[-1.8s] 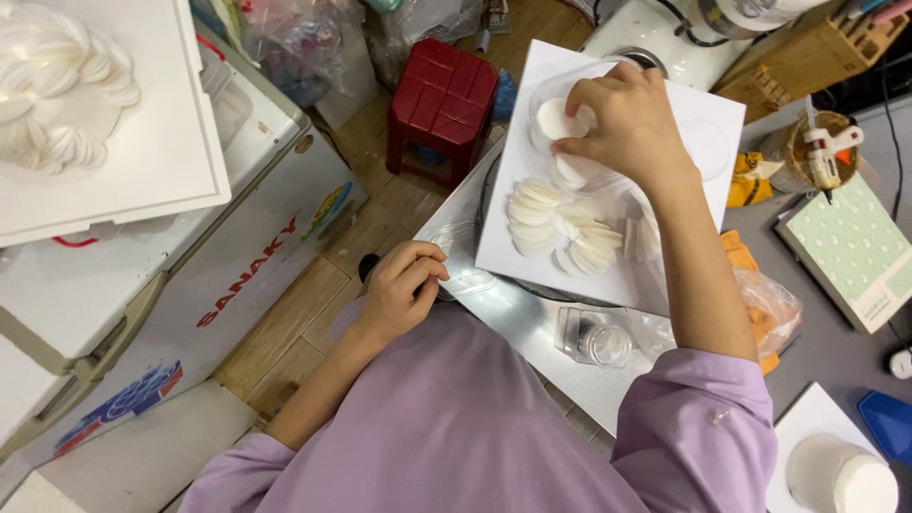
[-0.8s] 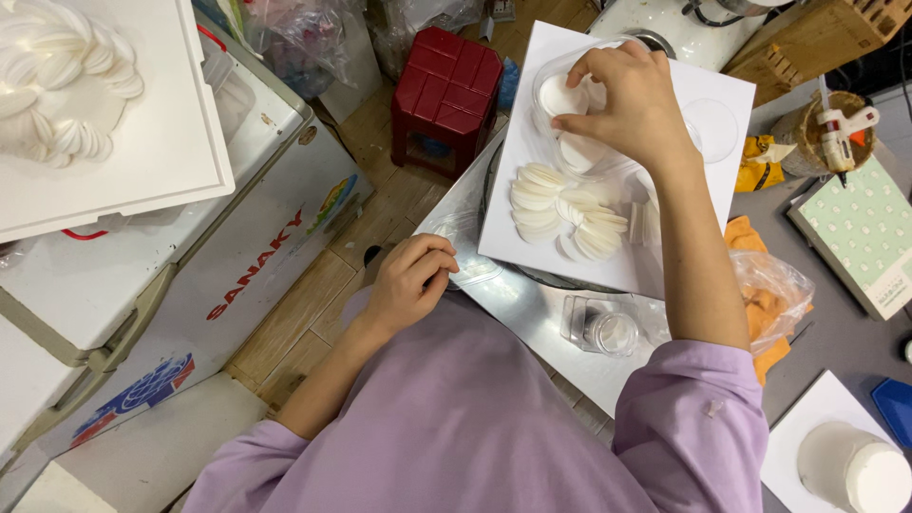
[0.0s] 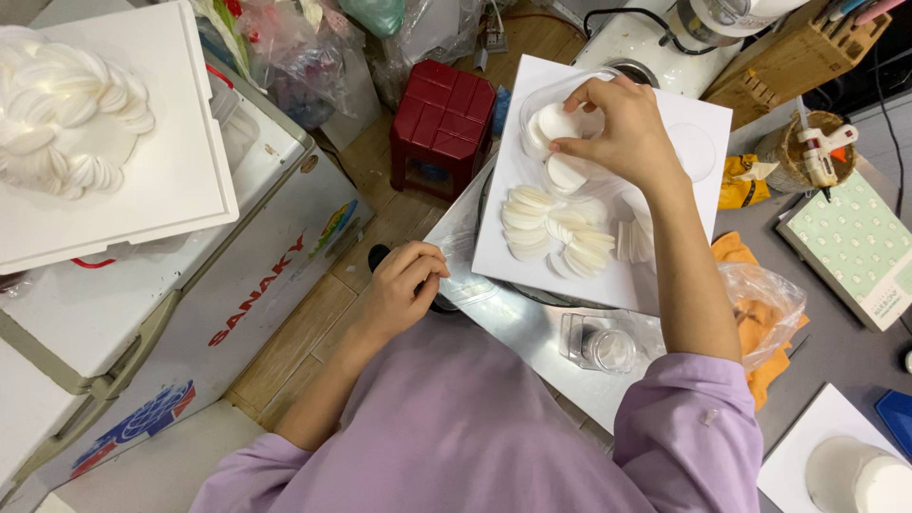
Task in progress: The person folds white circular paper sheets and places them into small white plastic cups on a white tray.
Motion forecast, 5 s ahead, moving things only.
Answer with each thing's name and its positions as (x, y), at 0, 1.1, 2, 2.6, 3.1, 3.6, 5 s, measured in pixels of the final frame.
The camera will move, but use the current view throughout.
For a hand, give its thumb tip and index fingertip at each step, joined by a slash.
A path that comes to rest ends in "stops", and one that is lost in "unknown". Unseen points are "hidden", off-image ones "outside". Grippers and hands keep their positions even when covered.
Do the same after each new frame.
small stack of white paper circles: (560, 124) (523, 274) (513, 248) (513, 245) (494, 247) hidden (492, 251)
left hand: (440, 271)/(441, 274) (527, 293)/(514, 275) (496, 256)/(485, 230) (493, 249)/(477, 225) (488, 245)/(495, 236) (481, 249)/(487, 243) (483, 251)/(459, 232)
right hand: (554, 150)/(574, 113) (550, 292)/(527, 247) (506, 268)/(513, 244) (506, 258)/(509, 248) (484, 254)/(496, 255) (489, 252)/(503, 252) (486, 250)/(495, 247)

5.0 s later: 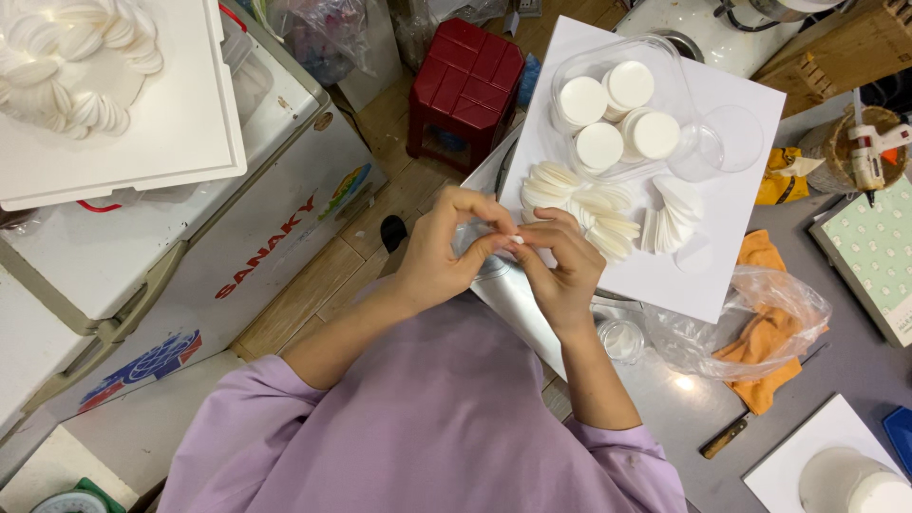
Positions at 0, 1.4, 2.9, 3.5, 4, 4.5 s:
small stack of white paper circles: (514, 241) (517, 253) (568, 269) hidden hidden hidden
left hand: (505, 240)/(482, 218) (493, 237)/(485, 238) (550, 232)/(549, 222) (536, 219)/(544, 208) (549, 225)/(551, 144) (539, 228)/(532, 144)
right hand: (508, 238)/(518, 236) (517, 251)/(525, 253) (575, 273)/(582, 282) (552, 241)/(541, 230) (651, 248)/(665, 237) (662, 197)/(676, 171)

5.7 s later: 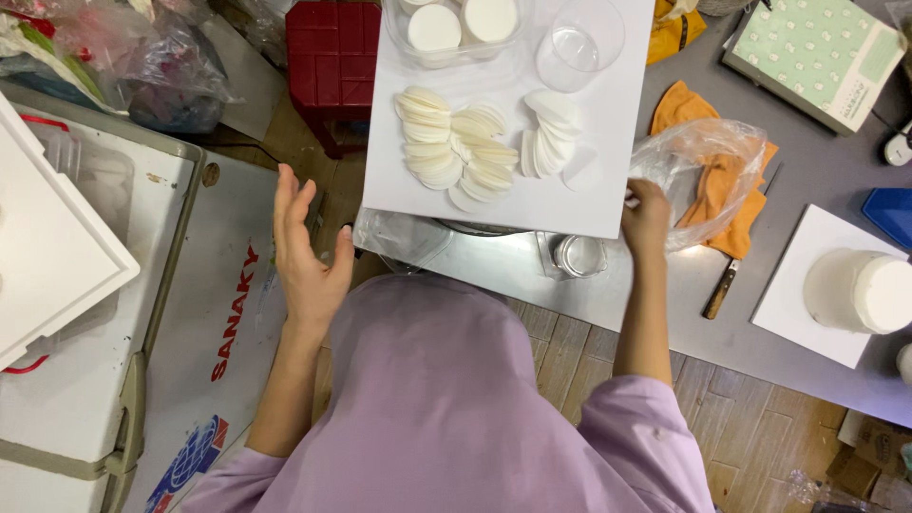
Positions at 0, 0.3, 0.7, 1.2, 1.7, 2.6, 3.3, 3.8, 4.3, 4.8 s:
thin white paintbrush: hidden hidden (677, 148) (636, 172) (624, 146) (572, 237) (535, 253) (523, 271) (603, 257) (582, 256)
thin white paper circle: hidden hidden hidden hidden (553, 131) (495, 262) (477, 251) (466, 262) (545, 227) (515, 244)
left hand: (346, 227)/(310, 183) (337, 240)/(297, 204) (340, 245)/(322, 213) (375, 235)/(364, 203) (364, 248)/(355, 219) (474, 258)/(489, 247) (458, 257)/(459, 233) (454, 266)/(458, 257) (458, 223)/(467, 209) (473, 204)/(478, 200)
right hand: (618, 198)/(623, 183) (586, 158)/(583, 145) (693, 151)/(694, 131) (605, 126)/(617, 126) (579, 125)/(590, 131) (524, 247)/(517, 241) (484, 265)/(489, 232) (470, 265)/(478, 253) (557, 233)/(574, 226) (529, 245)/(543, 241)

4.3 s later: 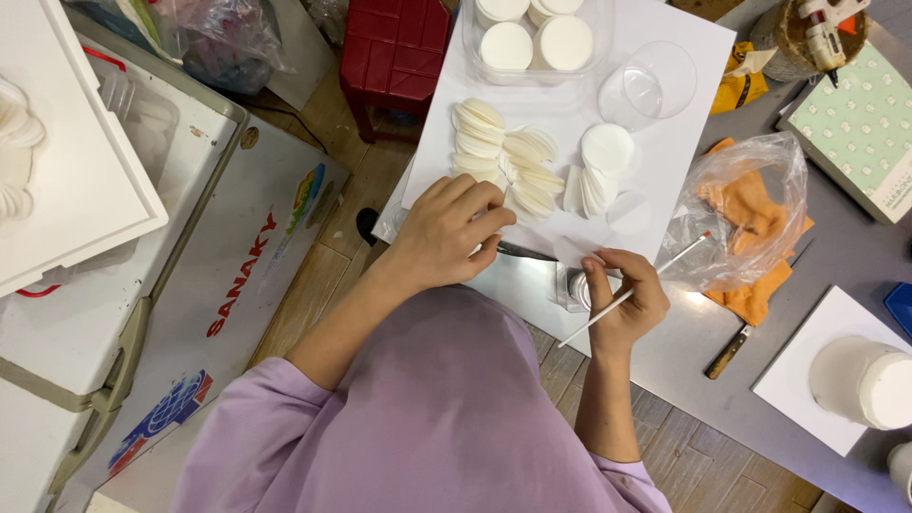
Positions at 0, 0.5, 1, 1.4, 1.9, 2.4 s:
thin white paintbrush: (631, 291) (610, 287) (618, 283) (605, 279) (596, 272) (571, 276)
thin white paper circle: (577, 251) (543, 262) (552, 257) (533, 268) (533, 254) (510, 250)
left hand: (492, 232)/(504, 220) (510, 215)/(516, 212) (531, 223)/(532, 220) (524, 258)/(524, 235) (484, 239)/(481, 226) (499, 242)/(497, 221)
right hand: (588, 258)/(607, 254) (558, 266)/(573, 264) (563, 265)/(580, 261) (555, 258)/(574, 250) (548, 248)/(563, 243) (530, 263)/(533, 250)

